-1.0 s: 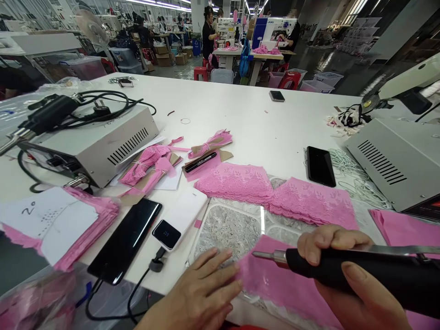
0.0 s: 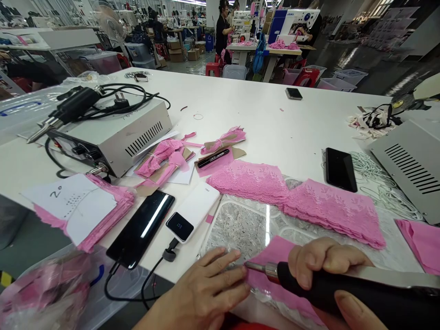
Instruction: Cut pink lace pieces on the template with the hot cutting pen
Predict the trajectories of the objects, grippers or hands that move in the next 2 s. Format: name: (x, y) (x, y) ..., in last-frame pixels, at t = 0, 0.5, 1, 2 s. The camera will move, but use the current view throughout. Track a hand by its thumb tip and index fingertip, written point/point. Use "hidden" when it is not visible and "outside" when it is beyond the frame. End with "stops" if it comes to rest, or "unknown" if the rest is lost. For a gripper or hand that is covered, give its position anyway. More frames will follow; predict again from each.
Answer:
black hot cutting pen: (361, 293) (416, 295) outside outside
right hand: (339, 285)/(333, 277) (387, 276)/(369, 258) outside outside

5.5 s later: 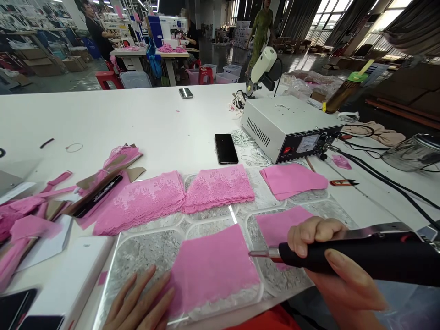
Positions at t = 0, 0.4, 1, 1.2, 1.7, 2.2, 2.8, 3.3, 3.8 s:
black hot cutting pen: (357, 257) (383, 226) (356, 192) (355, 191) (355, 192) (355, 191) (374, 189) (382, 190) (381, 190)
right hand: (327, 247)/(319, 242) (356, 219)/(350, 210) (325, 191)/(321, 185) (327, 190)/(321, 185) (325, 190)/(321, 186) (325, 190)/(320, 187) (342, 188)/(334, 184) (349, 190)/(343, 184) (348, 189)/(343, 183)

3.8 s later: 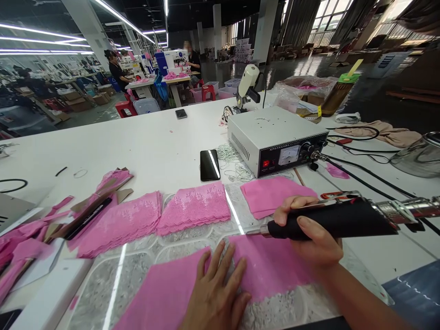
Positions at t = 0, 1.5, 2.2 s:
black hot cutting pen: (331, 219) (373, 222) (401, 228)
left hand: (241, 284)/(247, 259) (233, 279)/(243, 258) (232, 278)/(241, 257)
right hand: (300, 217)/(296, 209) (339, 214)/(337, 210) (361, 217)/(358, 212)

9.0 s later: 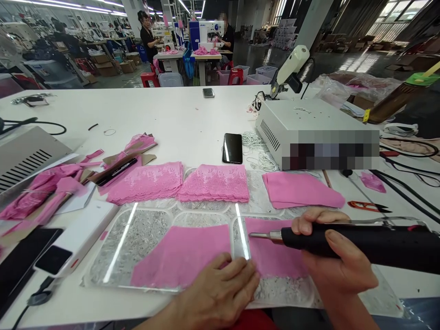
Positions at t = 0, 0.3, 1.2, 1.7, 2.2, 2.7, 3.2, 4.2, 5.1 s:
black hot cutting pen: (357, 244) (360, 257) (431, 274) outside (414, 290) stops
pink lace panel with lining: (186, 256) (186, 256) (186, 256) (186, 256) (186, 256) (186, 256) (183, 249) (177, 235) (202, 186)
pink lace panel with lining: (283, 253) (283, 253) (283, 253) (286, 253) (264, 249) (214, 241) (191, 260) (180, 232) (204, 185)
left hand: (251, 288)/(259, 277) (253, 289)/(260, 278) (261, 291)/(270, 283) (340, 260)/(341, 261) (261, 228)/(264, 227) (174, 241)/(177, 242) (136, 273)/(141, 281) (128, 211)/(130, 216) (173, 193)/(172, 195)
right hand: (327, 232)/(322, 225) (336, 245)/(326, 237) outside outside (315, 301)/(318, 276) (247, 272)/(237, 269) (227, 292)/(210, 292) unknown

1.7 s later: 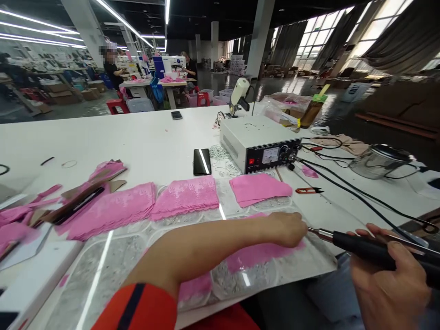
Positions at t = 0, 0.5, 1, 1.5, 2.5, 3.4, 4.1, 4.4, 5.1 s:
black hot cutting pen: (382, 253) (297, 230) stops
pink lace panel with lining: (189, 282) (189, 282) (189, 282) (187, 269) (182, 244) (195, 203) hidden hidden hidden
pink lace panel with lining: (260, 247) (231, 244) (190, 252) (170, 280) (156, 251) (179, 201) hidden hidden hidden
sheer pink lace piece: hidden hidden hidden hidden hidden hidden (145, 200) (137, 203) (113, 258)
left hand: (295, 239)/(297, 240) (223, 226)/(227, 224) (149, 261)/(153, 262) (109, 313)/(115, 319) (97, 243)/(98, 249) (148, 216)/(147, 217) (158, 209)/(155, 212) (163, 203)/(160, 203) (98, 280)/(102, 283)
right hand: (382, 241)/(385, 237) (280, 279)/(280, 258) (221, 272)/(213, 272) (206, 297)/(189, 302) unknown

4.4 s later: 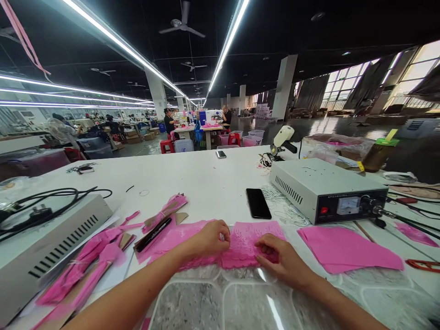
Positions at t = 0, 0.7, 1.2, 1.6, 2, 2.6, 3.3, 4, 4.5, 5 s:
sheer pink lace piece: (245, 245) (239, 309) outside (254, 321) (327, 316) outside outside stops
sheer pink lace piece: hidden (259, 242) (259, 242) (259, 242) (259, 242) (259, 242) (253, 243) (249, 239) outside (263, 306)
left hand: (235, 244)/(230, 243) outside outside (233, 283)/(238, 287) outside/(301, 323) (233, 255)/(234, 260) (231, 254)/(228, 248) (222, 244)/(225, 253) outside (252, 283)/(255, 300)
right hand: (256, 254)/(253, 250) (288, 323)/(270, 326) outside (247, 282)/(258, 297) (372, 298)/(385, 327) (346, 296)/(334, 288) (273, 255)/(271, 259) (273, 244)/(263, 244) outside (333, 251)/(320, 244)

